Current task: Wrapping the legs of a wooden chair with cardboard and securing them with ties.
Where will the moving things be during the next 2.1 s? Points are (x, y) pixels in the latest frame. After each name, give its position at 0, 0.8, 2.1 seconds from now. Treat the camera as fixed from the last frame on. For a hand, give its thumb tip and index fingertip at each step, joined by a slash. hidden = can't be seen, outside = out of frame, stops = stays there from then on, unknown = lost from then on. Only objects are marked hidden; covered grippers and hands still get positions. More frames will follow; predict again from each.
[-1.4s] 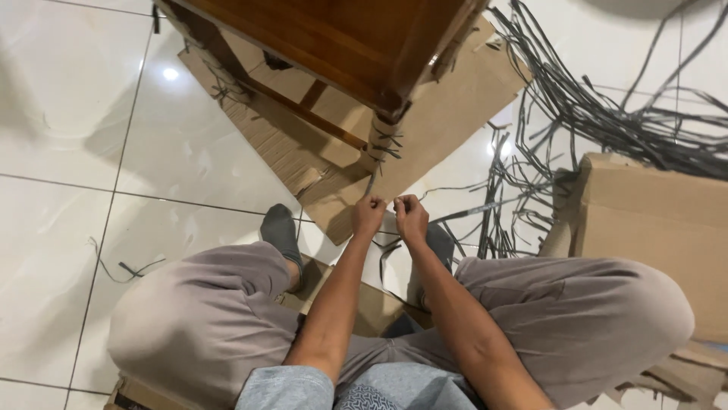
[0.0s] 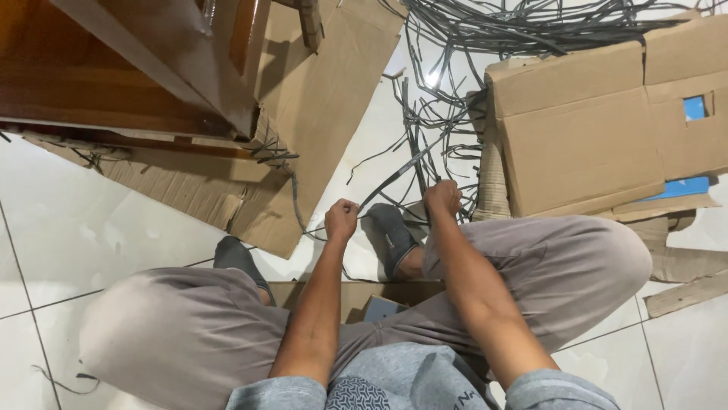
thin black tie strip: (433, 177) (391, 143) (319, 174)
left hand: (356, 207)/(355, 208) (390, 169)/(382, 158) (281, 181)/(283, 188)
right hand: (438, 183)/(442, 186) (389, 132)/(394, 127) (347, 172)/(352, 175)

